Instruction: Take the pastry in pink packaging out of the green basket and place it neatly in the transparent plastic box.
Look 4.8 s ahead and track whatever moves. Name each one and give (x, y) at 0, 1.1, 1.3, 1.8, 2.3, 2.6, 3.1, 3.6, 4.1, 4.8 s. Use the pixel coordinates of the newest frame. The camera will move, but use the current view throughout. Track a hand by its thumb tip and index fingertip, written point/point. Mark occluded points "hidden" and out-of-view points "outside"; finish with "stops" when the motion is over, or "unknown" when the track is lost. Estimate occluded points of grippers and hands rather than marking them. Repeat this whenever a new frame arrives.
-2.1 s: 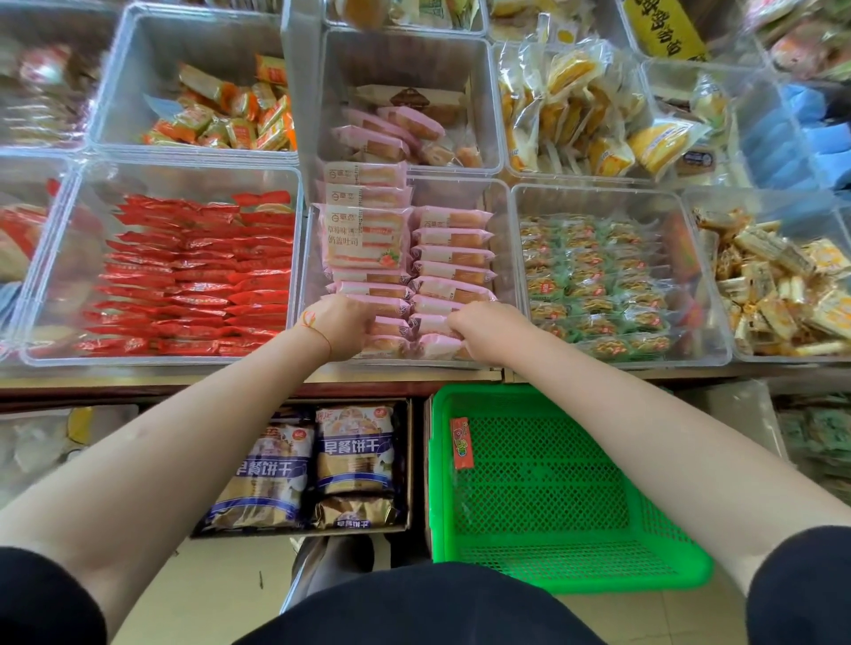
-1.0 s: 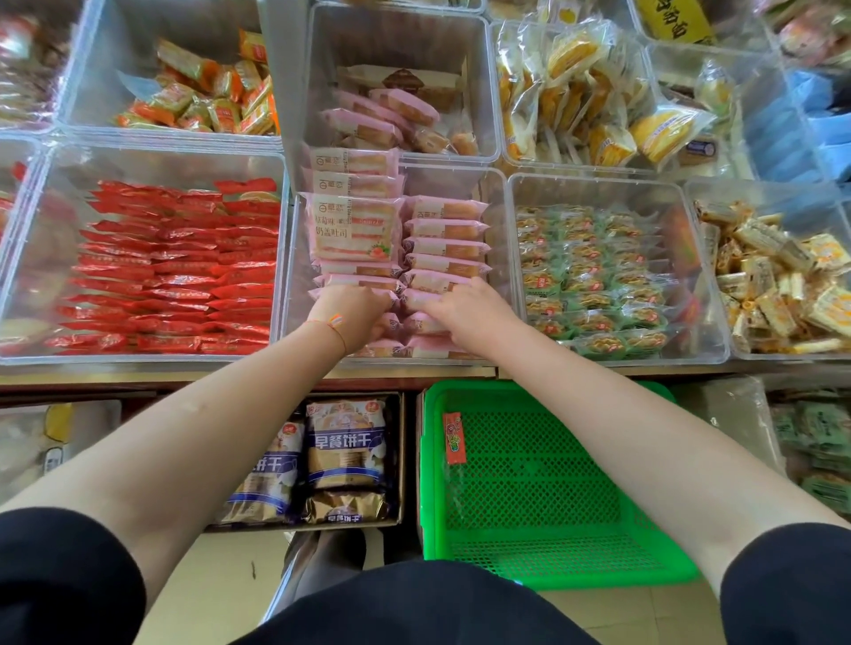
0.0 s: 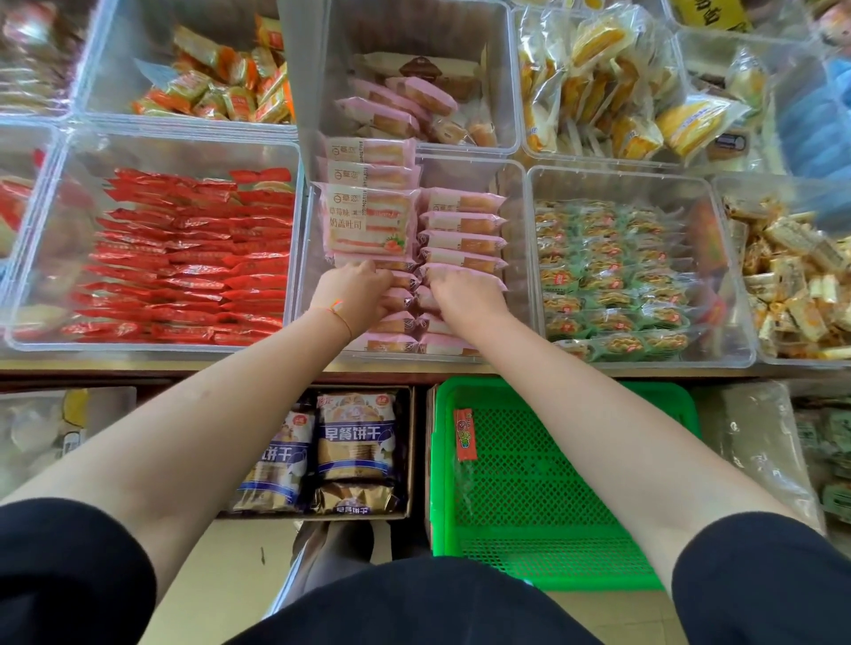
left hand: (396, 300)/(379, 283) (397, 308)/(402, 280) (400, 304)/(402, 270) (396, 303)/(399, 275) (404, 308)/(399, 281) (402, 310)/(398, 282) (402, 309)/(398, 283) (401, 309)/(394, 294) (400, 309)/(393, 296) (436, 322)/(456, 293)
right hand: (430, 287)/(436, 277) (459, 278)/(442, 256) (475, 274)/(443, 252) (451, 279)/(438, 268) (446, 266)/(428, 240) (444, 265)/(428, 259) (462, 249)/(444, 245) (463, 217)/(461, 194) (433, 279)/(437, 241) (500, 297)/(487, 288)

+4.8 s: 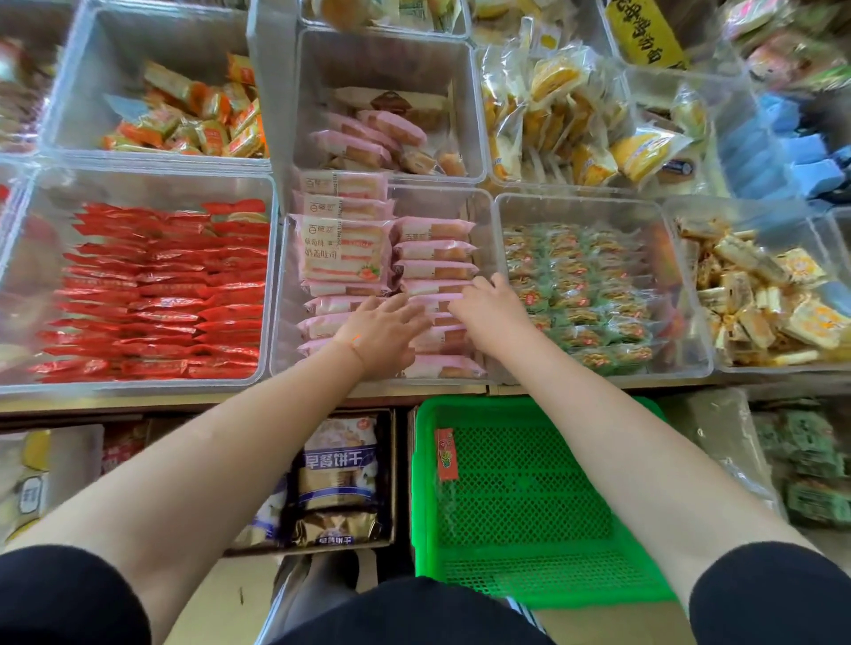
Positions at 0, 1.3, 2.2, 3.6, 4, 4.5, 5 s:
left hand: (414, 345)/(432, 316) (429, 313)/(420, 273) (414, 292)/(397, 293) (393, 312)/(387, 314) (377, 304)/(383, 312) (394, 334)/(385, 339) (400, 362)/(386, 359)
right hand: (474, 318)/(462, 310) (446, 281)/(441, 257) (469, 293)/(464, 282) (486, 303)/(477, 291) (479, 307)/(471, 296) (481, 337)/(475, 326) (477, 351)/(476, 360)

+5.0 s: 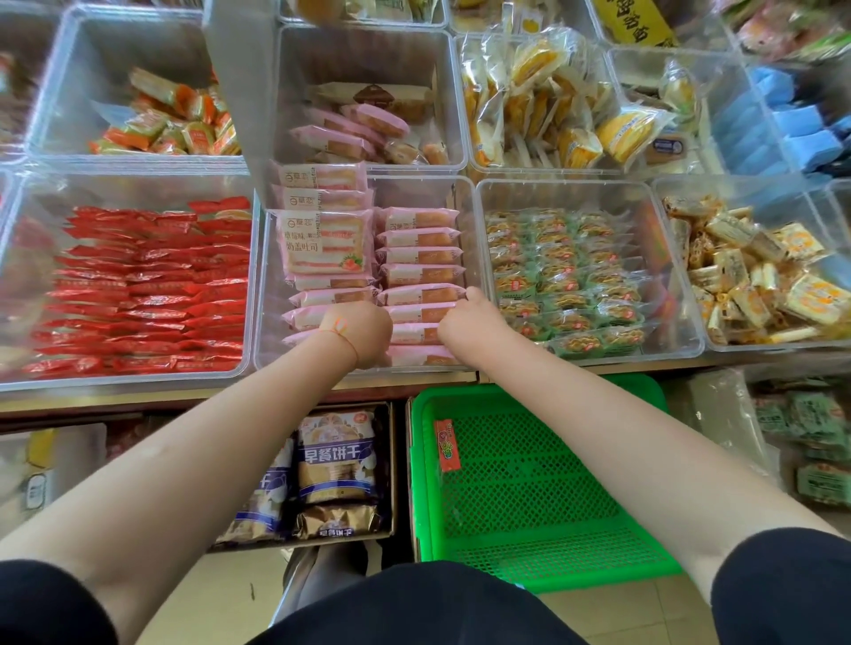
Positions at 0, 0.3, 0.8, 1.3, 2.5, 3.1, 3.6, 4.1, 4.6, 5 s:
left hand: (386, 352)/(372, 350) (385, 335)/(368, 346) (373, 325)/(369, 304) (377, 301)/(374, 289) (338, 313)/(333, 308) (294, 317)/(287, 281) (293, 319)/(290, 288) (286, 314)/(280, 276) (283, 315)/(276, 272) (282, 313)/(276, 269)
right hand: (460, 338)/(460, 347) (468, 331)/(464, 333) (409, 305)/(408, 272) (408, 290)/(400, 274) (392, 306)/(405, 249) (398, 299)/(410, 315) (384, 335)/(396, 324) (329, 330)/(338, 291) (347, 330)/(348, 311) (373, 285)/(365, 283)

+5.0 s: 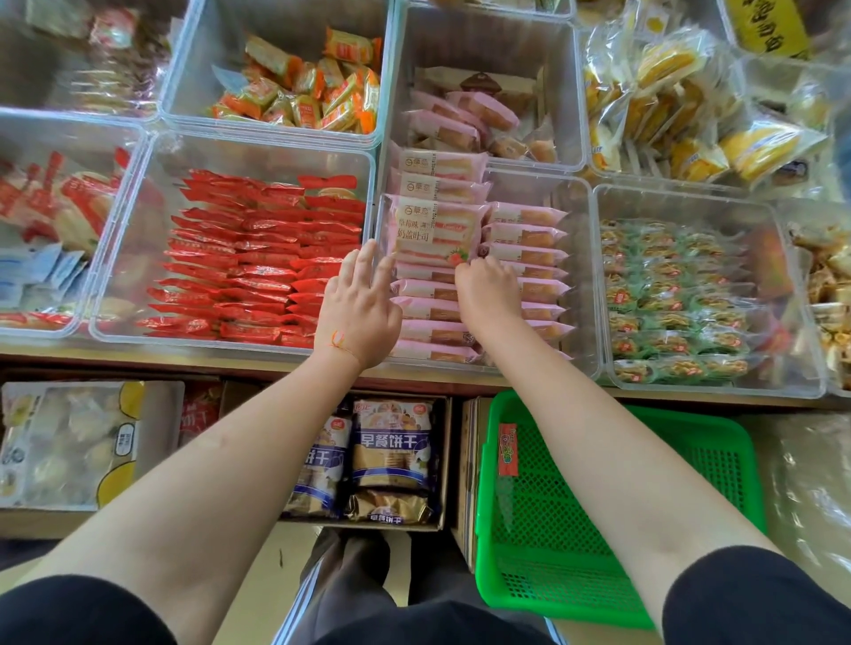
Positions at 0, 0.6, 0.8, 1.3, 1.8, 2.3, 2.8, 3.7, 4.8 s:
left hand: (391, 299)/(388, 254) (390, 301)/(386, 257) (392, 301)/(387, 259) (400, 301)/(399, 283) (402, 270)/(384, 208) (420, 271)/(420, 242) (431, 294)/(442, 266) (390, 263)/(368, 213) (149, 256)/(133, 198)
right hand: (479, 282)/(468, 277) (462, 280)/(446, 279) (455, 279)/(443, 275) (441, 337)/(452, 322) (413, 264)/(435, 189) (454, 167)/(451, 125) (422, 182)/(429, 150) (387, 217)/(406, 163) (189, 301)/(209, 278)

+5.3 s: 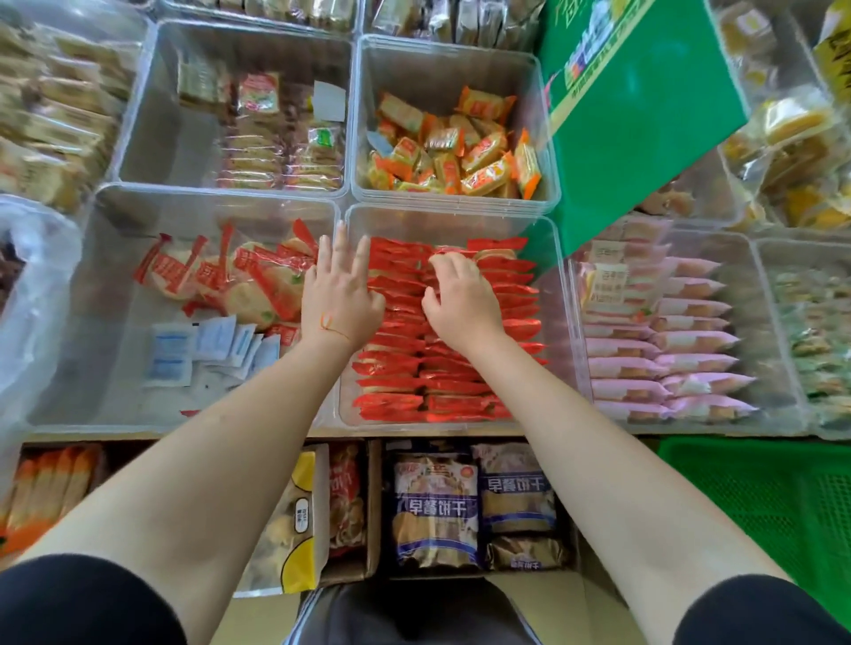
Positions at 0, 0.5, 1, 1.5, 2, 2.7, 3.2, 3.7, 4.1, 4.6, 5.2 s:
left hand: (372, 289)/(360, 233) (363, 285)/(359, 235) (363, 285)/(358, 235) (370, 293)/(359, 239) (370, 327)/(363, 317) (374, 385)/(371, 391) (373, 386)/(362, 404) (412, 338)/(417, 299) (409, 303)/(406, 262) (414, 300)/(403, 258) (416, 300)/(404, 258)
right hand: (430, 288)/(436, 261) (412, 266)/(405, 259) (400, 250)/(402, 252) (408, 252)/(398, 254) (395, 397)/(414, 385) (408, 403)/(417, 398) (417, 379)/(414, 386) (431, 329)/(434, 292) (456, 295)/(460, 269) (447, 260)/(440, 260) (465, 248)/(460, 250)

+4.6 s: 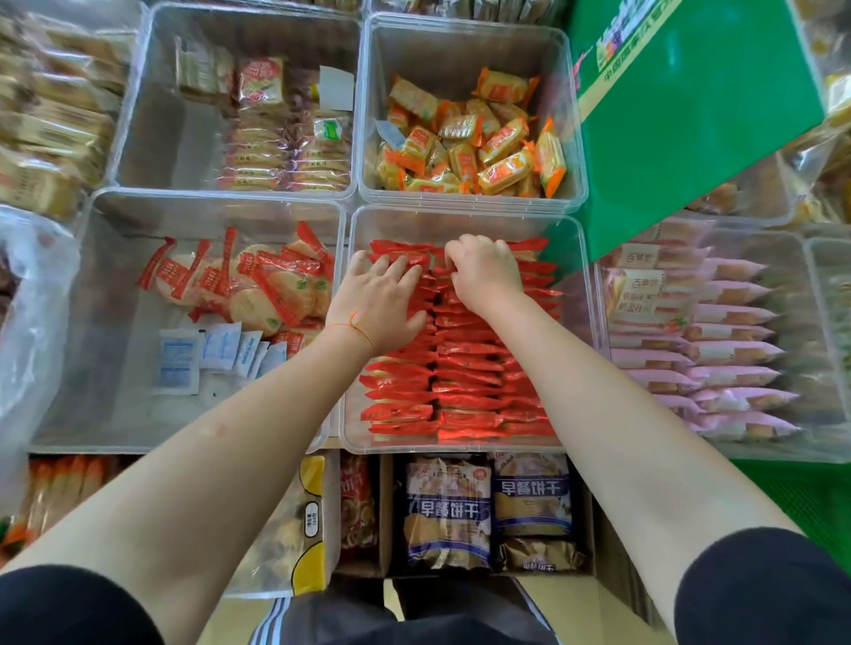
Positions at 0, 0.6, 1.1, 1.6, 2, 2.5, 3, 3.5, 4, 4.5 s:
left hand: (425, 308)/(413, 262) (427, 309)/(414, 262) (426, 309)/(414, 264) (424, 307)/(415, 264) (423, 308)/(417, 257) (423, 346)/(422, 302) (425, 345)/(424, 300) (425, 344)/(420, 293) (427, 376)/(431, 333) (403, 390)/(397, 379)
right hand: (461, 263)/(454, 263) (480, 250)/(475, 252) (474, 236)/(475, 233) (435, 289)/(450, 249) (471, 273)/(474, 251) (484, 287)/(476, 289) (480, 287)/(467, 294) (482, 293)/(474, 291) (475, 358)/(469, 327) (450, 389)/(468, 388)

